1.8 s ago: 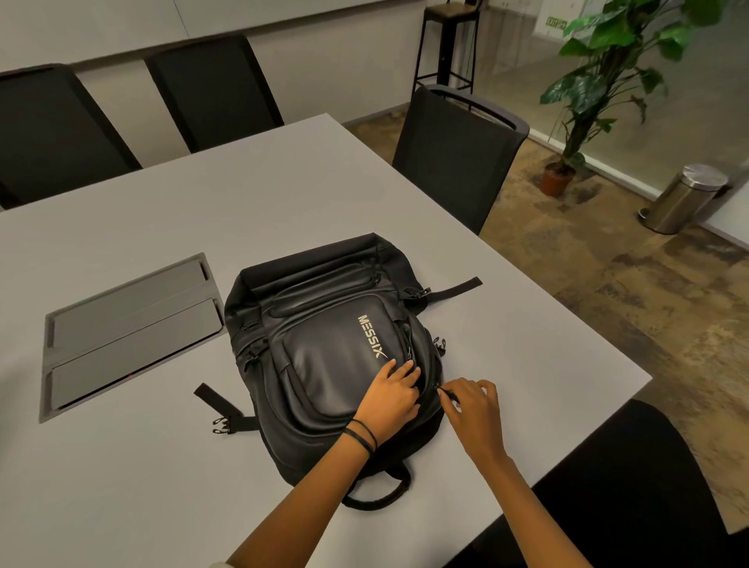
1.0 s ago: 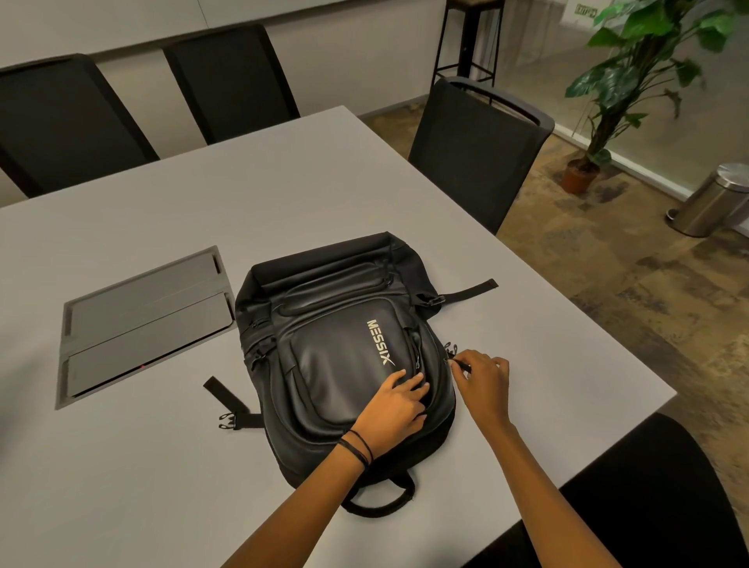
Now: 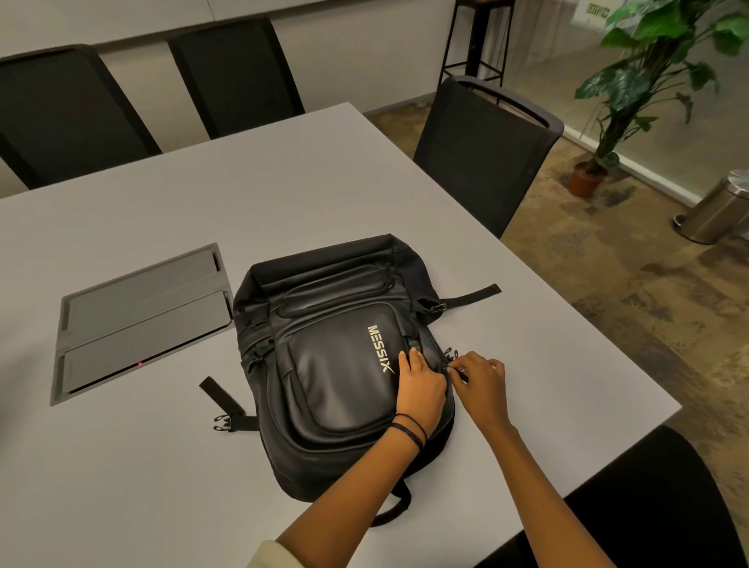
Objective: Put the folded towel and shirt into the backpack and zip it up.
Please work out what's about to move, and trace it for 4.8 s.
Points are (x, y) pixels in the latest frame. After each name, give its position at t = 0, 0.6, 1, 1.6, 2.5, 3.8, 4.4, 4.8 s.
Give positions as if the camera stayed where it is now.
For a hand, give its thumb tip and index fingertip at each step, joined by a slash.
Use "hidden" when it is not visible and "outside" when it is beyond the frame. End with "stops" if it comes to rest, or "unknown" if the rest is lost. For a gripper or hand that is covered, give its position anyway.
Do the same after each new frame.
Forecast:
black backpack: (342, 363) (341, 362) (343, 362) (344, 361) (344, 365) (339, 369) (335, 338) (311, 295)
left hand: (434, 382)/(423, 374) (434, 381)/(423, 371) (435, 382)/(424, 370) (433, 381)/(425, 368) (377, 397)/(391, 382) (287, 422)/(288, 429) (243, 357)/(251, 362) (185, 273)/(215, 281)
right hand: (450, 368)/(452, 368) (441, 354)/(443, 354) (438, 348)/(437, 347) (431, 328)/(430, 329) (437, 354)/(437, 345) (435, 375)/(422, 388) (429, 340)/(429, 344) (402, 274)/(402, 286)

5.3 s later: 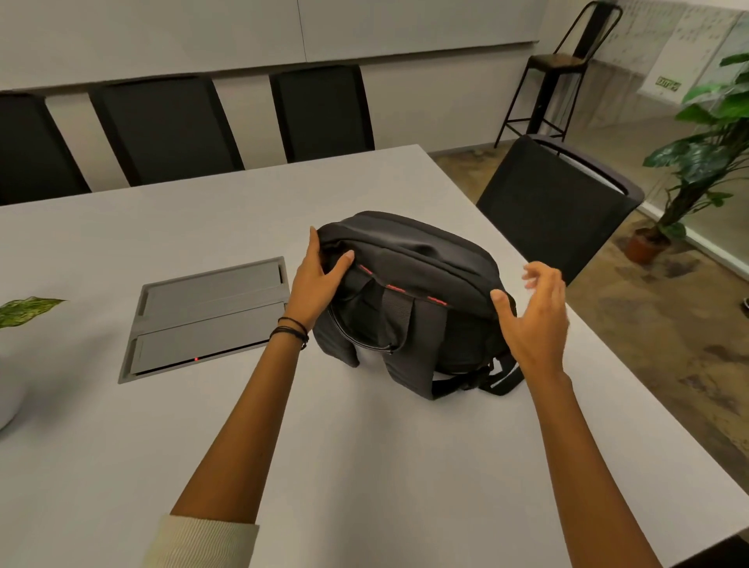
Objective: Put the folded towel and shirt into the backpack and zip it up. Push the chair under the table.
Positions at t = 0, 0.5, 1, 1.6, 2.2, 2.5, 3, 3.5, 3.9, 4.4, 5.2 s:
black backpack: (410, 299) (397, 292) (415, 264) (472, 238) (528, 227) (537, 232) (540, 233) (537, 233) (531, 239) stops
left hand: (354, 252)/(313, 224) (333, 292)/(303, 272) (434, 328)/(390, 310) (485, 288)/(449, 270) (532, 271)/(503, 252) (536, 301)/(508, 263) (525, 322)/(509, 288) (485, 349)/(483, 339) (442, 401)/(441, 388) (425, 500)/(422, 456) outside
right hand: (497, 282)/(520, 273) (463, 270)/(474, 243) (494, 215)/(502, 198) (555, 183)/(562, 166) (617, 175)/(623, 162) (635, 203)/(644, 176) (552, 266)/(545, 250) (521, 336)/(518, 326) (514, 424)/(503, 412) (507, 517)/(492, 504) outside

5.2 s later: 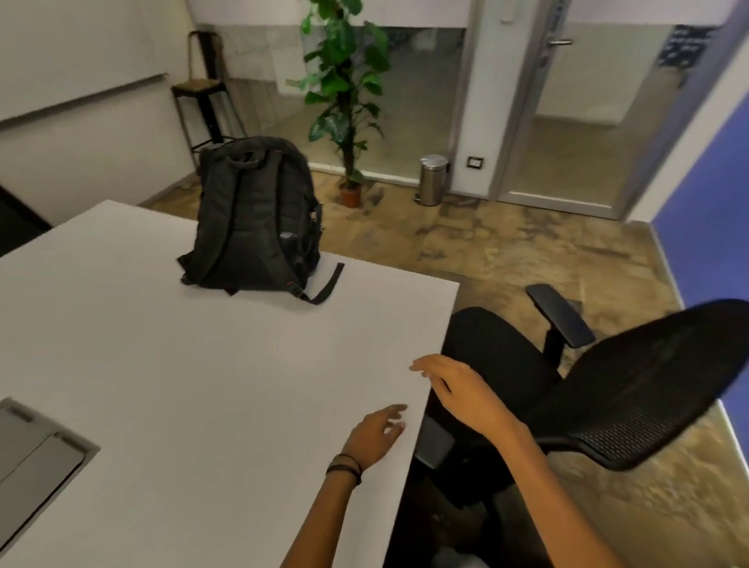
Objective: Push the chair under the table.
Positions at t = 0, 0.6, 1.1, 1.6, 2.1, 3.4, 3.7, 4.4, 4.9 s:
black mesh office chair with armrests: (562, 398) (595, 392) (633, 391) (635, 410) (625, 417) (706, 440) (730, 457) outside outside
left hand: (404, 421)/(407, 405) (622, 416)/(617, 388) (684, 388)/(644, 374) (674, 387)/(636, 385) (655, 386)/(625, 397) (651, 422)/(620, 436) (680, 450)/(640, 456) outside outside
right hand: (429, 373)/(409, 365) (621, 363)/(604, 351) (675, 332)/(667, 342) (675, 312)/(665, 317) (683, 310)/(695, 335) (721, 353)/(708, 366) (738, 365)/(724, 380) outside outside

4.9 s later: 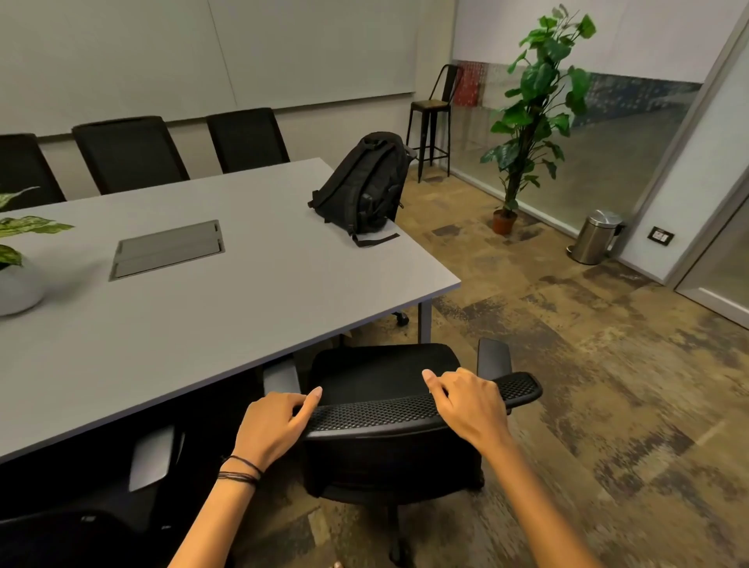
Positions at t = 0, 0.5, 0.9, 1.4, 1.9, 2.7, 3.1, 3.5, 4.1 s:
black mesh office chair with armrests: (396, 427) (358, 434) (344, 438) (347, 432) (345, 416) (333, 398) (324, 379) (317, 358) (318, 353)
left hand: (319, 393)/(311, 418) (288, 408)/(283, 422) (285, 417)/(288, 416) (293, 421)/(302, 395) (294, 403)/(300, 383) (277, 374)/(286, 364) (276, 346)/(281, 345) (266, 323)/(269, 327) (275, 312)/(273, 318)
right hand: (432, 372)/(439, 395) (396, 365)/(407, 385) (385, 359)/(389, 379) (389, 361)/(399, 376) (388, 349)/(400, 367) (371, 333)/(382, 351) (360, 313)/(372, 331) (347, 301)/(363, 315) (351, 287)/(363, 303)

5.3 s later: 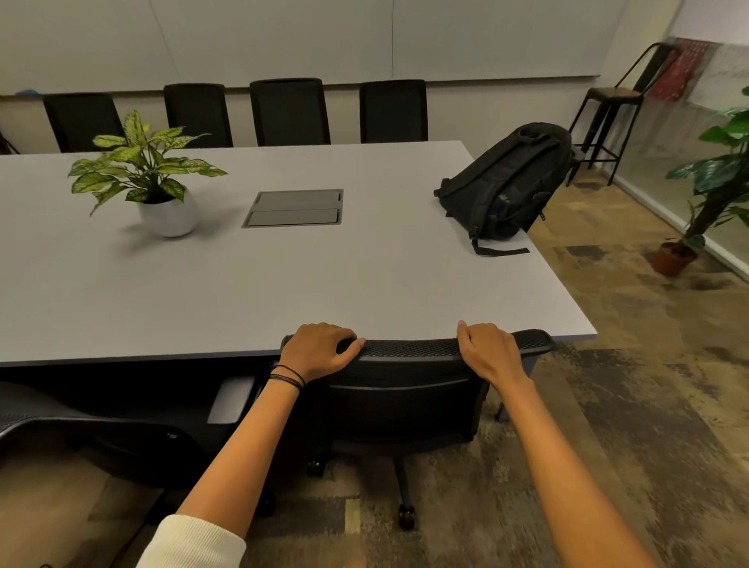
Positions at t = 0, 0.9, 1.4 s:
left hand: (363, 336)/(354, 339) (362, 332)/(359, 327) (369, 367)/(367, 340)
right hand: (463, 321)/(476, 356) (456, 312)/(469, 341) (453, 320)/(466, 345)

